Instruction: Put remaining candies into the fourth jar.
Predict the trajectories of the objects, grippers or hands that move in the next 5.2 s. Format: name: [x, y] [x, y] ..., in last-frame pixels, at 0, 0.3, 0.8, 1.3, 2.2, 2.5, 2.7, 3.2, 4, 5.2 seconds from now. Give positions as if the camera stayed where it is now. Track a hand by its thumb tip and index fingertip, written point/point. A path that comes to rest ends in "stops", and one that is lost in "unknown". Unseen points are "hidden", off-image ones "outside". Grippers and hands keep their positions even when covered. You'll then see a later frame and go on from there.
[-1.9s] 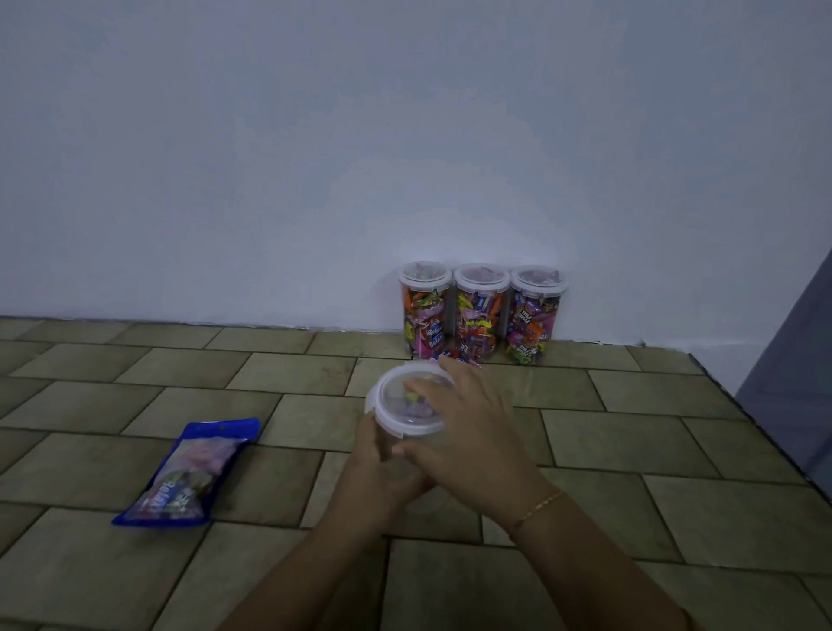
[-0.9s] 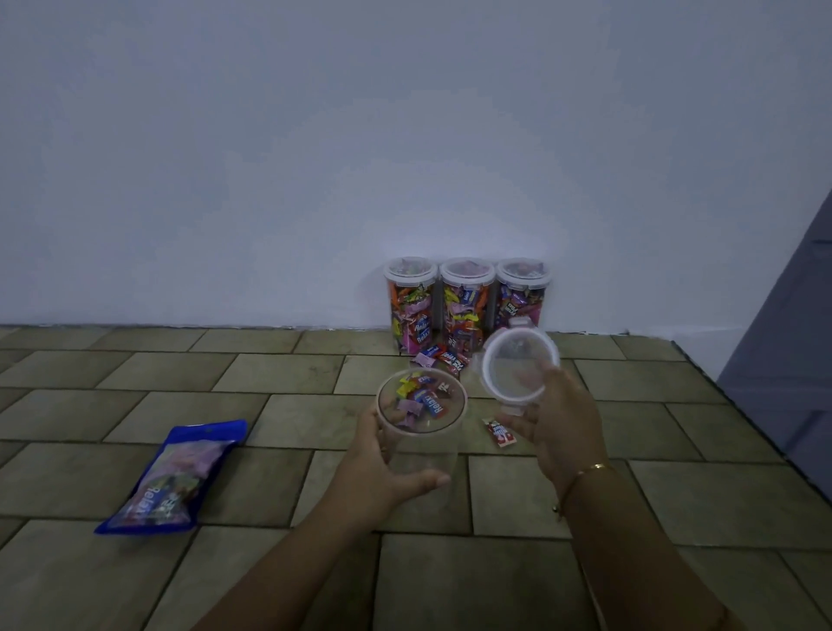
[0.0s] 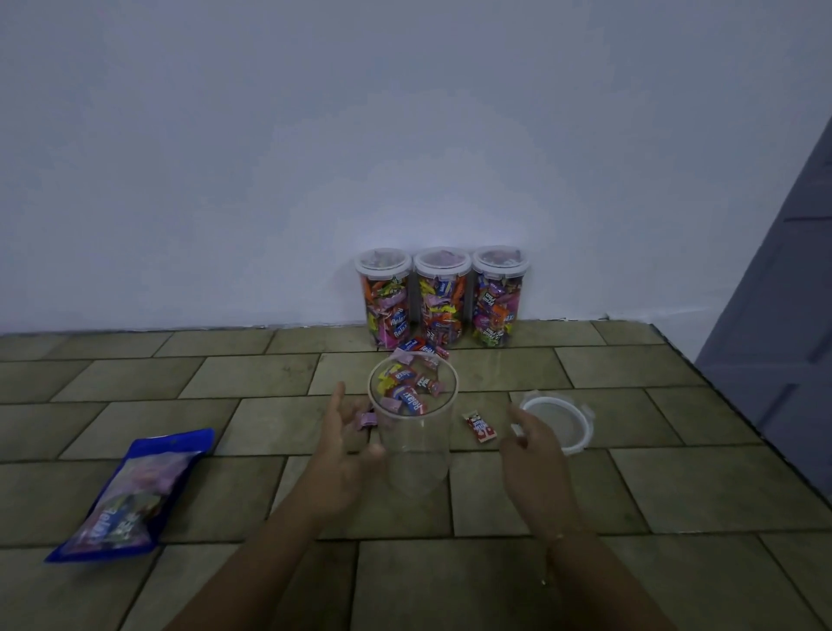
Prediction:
clear plastic jar: [415, 422] [415, 422] [415, 422] [415, 422] [415, 422] [415, 422] [415, 422] [412, 423] [337, 378] [376, 391]
pink and purple wrapped candies: [368, 419] [368, 419] [368, 420] [369, 422] [371, 352] [392, 376] [411, 471] [411, 471] hidden hidden
red wrapped candies: [480, 425] [475, 422] hidden hidden [501, 351] [464, 332] [446, 345] [419, 365] hidden hidden
handful of yellow, blue and red candies: [399, 386] [399, 386] [399, 386] [399, 386] [399, 386] [399, 386] [399, 386] [399, 386] [394, 382] [471, 390]
left hand: [391, 443]/[344, 381] [368, 404]/[350, 379] [401, 425]/[394, 394] [385, 425]/[378, 416] [402, 357]/[383, 340] [423, 381]/[407, 367] [436, 391]/[406, 364] [437, 448]/[384, 344] [370, 388]/[317, 344] [404, 409]/[350, 355]
right hand: [504, 431]/[508, 401] [475, 425]/[473, 404] [409, 417]/[410, 380] [441, 404]/[442, 407] [479, 348]/[479, 346] [445, 330]/[448, 318] [430, 346]/[431, 335] [416, 370]/[406, 344] [402, 392]/[402, 372] [457, 366]/[466, 387]

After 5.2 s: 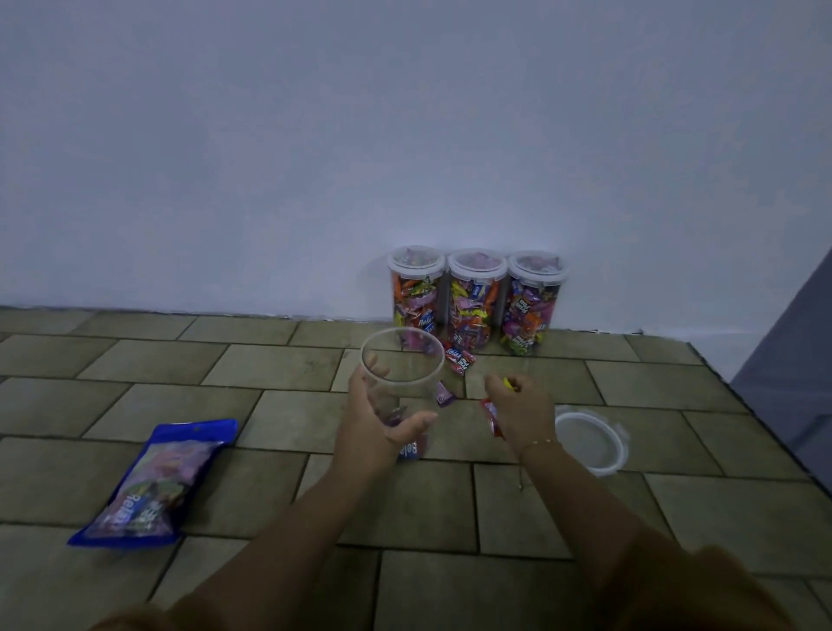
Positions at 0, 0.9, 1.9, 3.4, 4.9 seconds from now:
clear plastic jar: [402, 393] [422, 417] [426, 410] [388, 350] [427, 449]
handful of yellow, blue and red candies: [502, 401] [449, 372] [428, 432] [392, 374] [441, 466]
handful of pink and red candies: [454, 364] [454, 364] [454, 364] hidden [460, 393]
left hand: [435, 417]/[382, 357] [466, 454]/[415, 378] [461, 451]/[416, 379] [412, 378]/[374, 337] [463, 487]/[420, 421]
right hand: [488, 375]/[498, 398] [437, 318]/[431, 338] [471, 323]/[441, 334] [437, 377]/[439, 366] [436, 376]/[441, 388]

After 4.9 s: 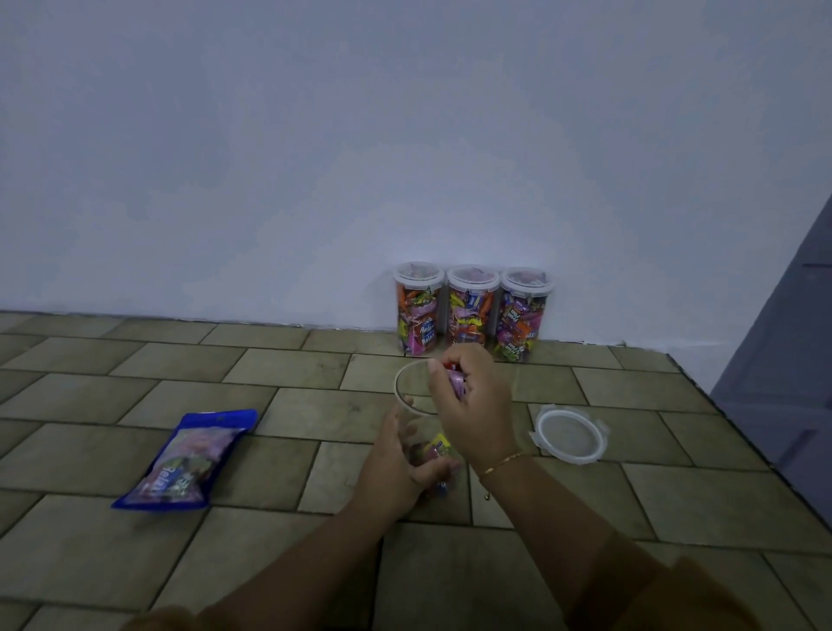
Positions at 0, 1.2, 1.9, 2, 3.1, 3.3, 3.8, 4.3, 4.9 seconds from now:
clear plastic jar: [426, 427] [344, 429] stops
blue candy bag: [187, 459] [202, 455] [251, 483] [253, 485] [238, 492] [256, 460] [244, 465] [246, 451] [276, 396]
left hand: [457, 464]/[421, 409] [260, 454]/[226, 430] [318, 437]/[289, 467] [316, 447]/[293, 472] [283, 445]/[270, 469] [288, 428]/[278, 447] [312, 489]/[258, 397] [313, 470]/[257, 394] [327, 417]/[298, 342]
right hand: [435, 360]/[439, 371] [273, 412]/[282, 408] [317, 464]/[302, 472] [312, 470]/[302, 475] [298, 448]/[293, 474] [328, 417]/[323, 435] [260, 419]/[271, 425] [262, 408]/[263, 437] [329, 384]/[338, 383]

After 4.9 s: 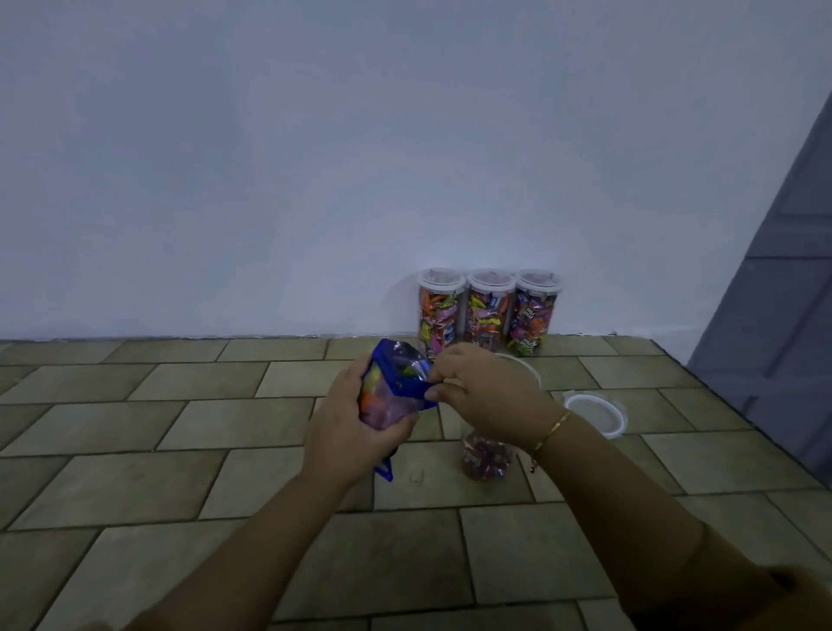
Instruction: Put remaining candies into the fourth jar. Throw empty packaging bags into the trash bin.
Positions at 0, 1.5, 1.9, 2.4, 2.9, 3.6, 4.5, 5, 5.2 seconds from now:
clear plastic jar: [491, 442] [521, 429] stops
blue candy bag: [390, 397] [472, 348] [474, 346] [474, 341] [477, 334] [494, 327] [486, 312] [395, 327] [254, 381]
left hand: [421, 414]/[378, 348] [462, 362]/[513, 320] [465, 359]/[517, 324] [470, 344]/[519, 317] [471, 333]/[524, 307] [478, 353]/[527, 269] [416, 294]/[423, 311] [343, 341]/[338, 349] [171, 416]/[180, 424]
right hand: [422, 383]/[422, 383] [482, 419]/[532, 340] [482, 416]/[533, 339] [490, 418]/[531, 338] [484, 418]/[525, 338] [543, 339]/[531, 343] [527, 339]/[518, 336] [452, 318]/[458, 336] [320, 367]/[320, 370]

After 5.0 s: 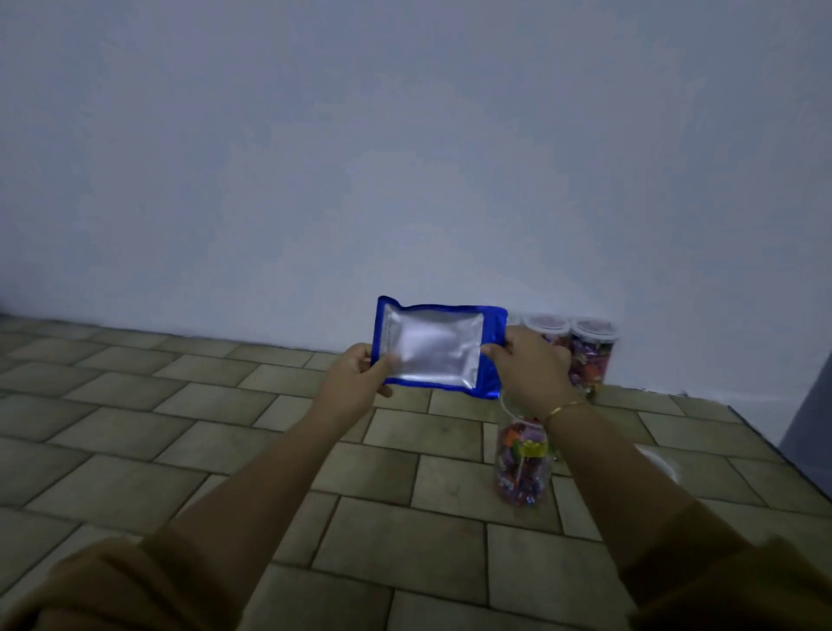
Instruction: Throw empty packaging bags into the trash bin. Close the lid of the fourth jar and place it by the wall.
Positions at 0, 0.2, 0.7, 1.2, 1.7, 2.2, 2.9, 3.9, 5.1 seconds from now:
white-rimmed jar lid: [659, 463] [659, 463] [659, 463] [659, 463] [659, 463] [659, 463] [659, 463] [659, 463] [591, 524]
blue candy bag: [438, 346] [326, 372] outside outside outside outside hidden hidden hidden
left hand: [395, 351]/[391, 358] [269, 386]/[273, 395] outside outside outside outside outside [550, 524]/[540, 536] [574, 519]/[569, 513]
right hand: [486, 344]/[490, 360] [374, 367]/[374, 370] outside outside outside outside outside [532, 542]/[518, 553] [592, 532]/[593, 523]

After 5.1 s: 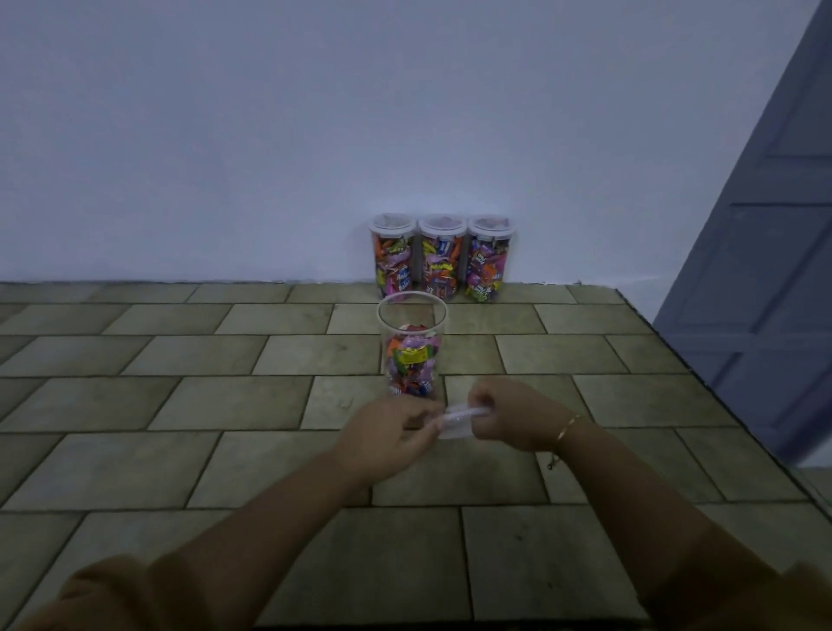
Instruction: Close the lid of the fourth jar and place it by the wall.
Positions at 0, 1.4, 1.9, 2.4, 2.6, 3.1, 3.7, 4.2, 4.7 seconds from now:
clear plastic jar: [412, 347] [411, 361] [412, 362] [411, 361] [410, 360] [392, 344] [349, 287] [343, 250] [339, 251]
white-rimmed jar lid: [456, 419] [409, 309] [410, 309] [409, 309] [409, 308] [388, 293] [340, 241] [336, 217] [337, 217]
left hand: [446, 416]/[450, 410] [384, 288]/[362, 274] [387, 288]/[384, 293] [386, 287]/[391, 305] [411, 326]/[399, 303] [387, 323]/[375, 287] [367, 289]/[332, 251] [356, 262]/[311, 230] [327, 296]/[296, 266]
right hand: [469, 423]/[469, 416] [432, 291]/[428, 291] [437, 293]/[434, 298] [436, 292]/[427, 302] [436, 291]/[427, 300] [416, 275]/[409, 288] [376, 235]/[372, 268] [367, 271]/[379, 266] [381, 280]/[387, 279]

